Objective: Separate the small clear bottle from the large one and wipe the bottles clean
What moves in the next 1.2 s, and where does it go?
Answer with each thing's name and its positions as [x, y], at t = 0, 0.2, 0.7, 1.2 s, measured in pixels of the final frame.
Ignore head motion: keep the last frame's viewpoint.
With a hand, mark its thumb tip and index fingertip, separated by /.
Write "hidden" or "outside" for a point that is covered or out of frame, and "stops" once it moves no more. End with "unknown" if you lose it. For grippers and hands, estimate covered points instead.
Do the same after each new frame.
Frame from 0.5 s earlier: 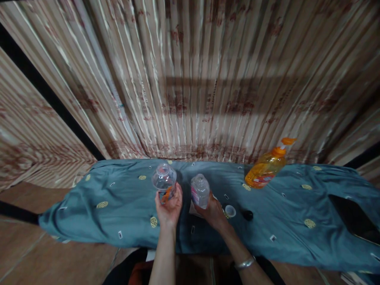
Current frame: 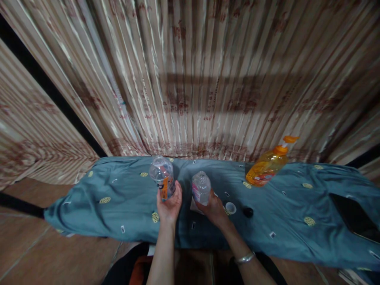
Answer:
left hand: [162, 189]/[173, 182] [168, 190]/[178, 185] [207, 208]/[191, 183] [206, 201]/[195, 182]

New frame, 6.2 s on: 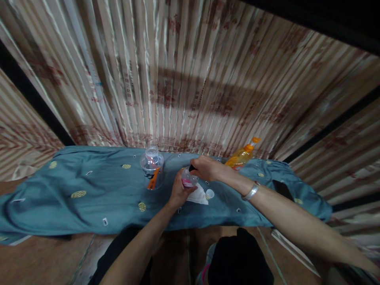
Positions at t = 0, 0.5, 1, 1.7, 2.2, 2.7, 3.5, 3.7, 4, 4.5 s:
white tissue: [198, 196] [198, 196] [190, 194] [197, 177] [188, 174] [192, 183] [189, 176] [191, 182] stops
right hand: [191, 172]/[193, 170] [189, 171]/[190, 159] [192, 192]/[191, 182] [204, 171]/[198, 169] [184, 170]/[187, 170] [189, 178]/[197, 168] [188, 172]/[191, 169] [190, 177]/[196, 169] [182, 170]/[184, 169] [186, 178]/[195, 169]

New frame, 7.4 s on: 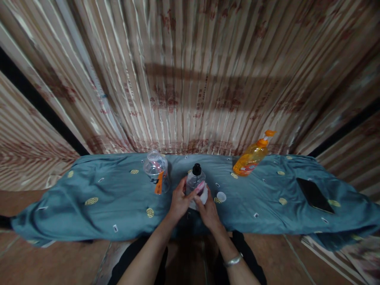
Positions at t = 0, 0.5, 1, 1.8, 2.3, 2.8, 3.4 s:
small clear bottle with pink label: [195, 184] [190, 189] [174, 192] [179, 194] [183, 200] [196, 208] [178, 186]
black bottle cap: [197, 169] [192, 179] [170, 169] [177, 171] [178, 174] [194, 181] [178, 169]
white tissue: [200, 198] [205, 184] [198, 197] [189, 214] [197, 218] [200, 201] [203, 185]
left hand: [199, 190]/[194, 178] [202, 197]/[195, 182] [191, 188]/[183, 179] [185, 187]/[176, 177] [186, 188]/[176, 181] [192, 192]/[181, 182] [189, 187]/[181, 177]
right hand: [195, 195]/[200, 183] [202, 180]/[197, 175] unknown

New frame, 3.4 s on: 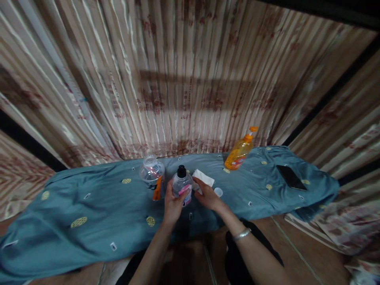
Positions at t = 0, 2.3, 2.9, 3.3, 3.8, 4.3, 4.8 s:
large clear bottle with orange label: [153, 178] [153, 178] [153, 178] [152, 177] [163, 182] [164, 186] [165, 187]
small clear bottle with pink label: [183, 188] hidden [243, 170] stops
black bottle cap: [182, 171] hidden [253, 155] stops
white bottle cap: [218, 192] [218, 192] [218, 191] [182, 177] [176, 170] [179, 181] [180, 180]
left hand: [189, 188]/[179, 180] [207, 204]/[203, 190] [173, 199]/[158, 183] [166, 184]/[135, 171] [166, 190]/[152, 178] [166, 194]/[159, 178] [168, 195]/[162, 178]

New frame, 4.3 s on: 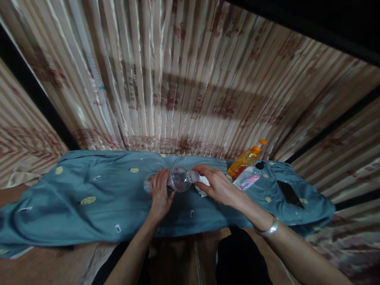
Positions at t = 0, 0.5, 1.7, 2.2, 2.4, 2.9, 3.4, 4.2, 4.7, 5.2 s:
large clear bottle with orange label: [173, 180] [173, 182] [175, 181] [175, 182] [175, 182] [173, 181] [172, 178] [181, 179] [182, 177] [188, 186]
white bottle cap: [195, 176] [194, 176] [195, 175] [196, 177] [194, 177] [192, 174] [188, 169] [186, 161] [186, 156] [188, 163]
white tissue: [202, 186] [202, 186] [202, 186] [202, 186] [202, 186] [202, 186] [202, 186] [190, 169] [192, 171] [193, 172]
left hand: [172, 188]/[169, 172] [173, 190]/[171, 173] [174, 189]/[171, 173] [173, 189]/[171, 172] [174, 189]/[171, 173] [173, 188]/[170, 172] [173, 186]/[166, 170] [189, 185]/[177, 170] [184, 185]/[172, 172] [196, 194]/[184, 178]
right hand: [196, 183]/[188, 171] [192, 181]/[189, 173] [191, 180]/[191, 172] [195, 182]/[189, 173] [194, 183]/[187, 174] [187, 178]/[191, 173] [189, 167]/[188, 167] [194, 166]/[188, 161] unknown

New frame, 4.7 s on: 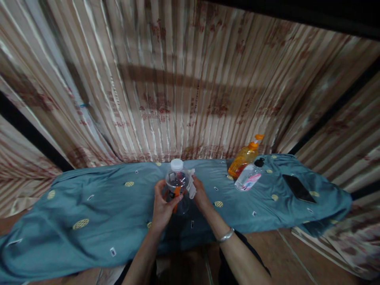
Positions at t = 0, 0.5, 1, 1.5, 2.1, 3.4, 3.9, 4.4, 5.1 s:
large clear bottle with orange label: [178, 186] [184, 195] [168, 187] [185, 196] [195, 206] [196, 208] [178, 196] [181, 200] [188, 196]
white bottle cap: [177, 165] [179, 172] [160, 166] [176, 170] [192, 177] [188, 171] [165, 165] [163, 164] [195, 176]
white tissue: [184, 180] [185, 182] [176, 194] [199, 202] [206, 193] [200, 187] [187, 202] [207, 219] [193, 225]
left hand: [181, 195]/[167, 181] [193, 204]/[180, 187] [173, 194]/[162, 185] [187, 202]/[174, 188] [204, 214]/[191, 192] [199, 205]/[189, 196] [180, 192]/[174, 188] [176, 190]/[170, 188] [194, 203]/[177, 185]

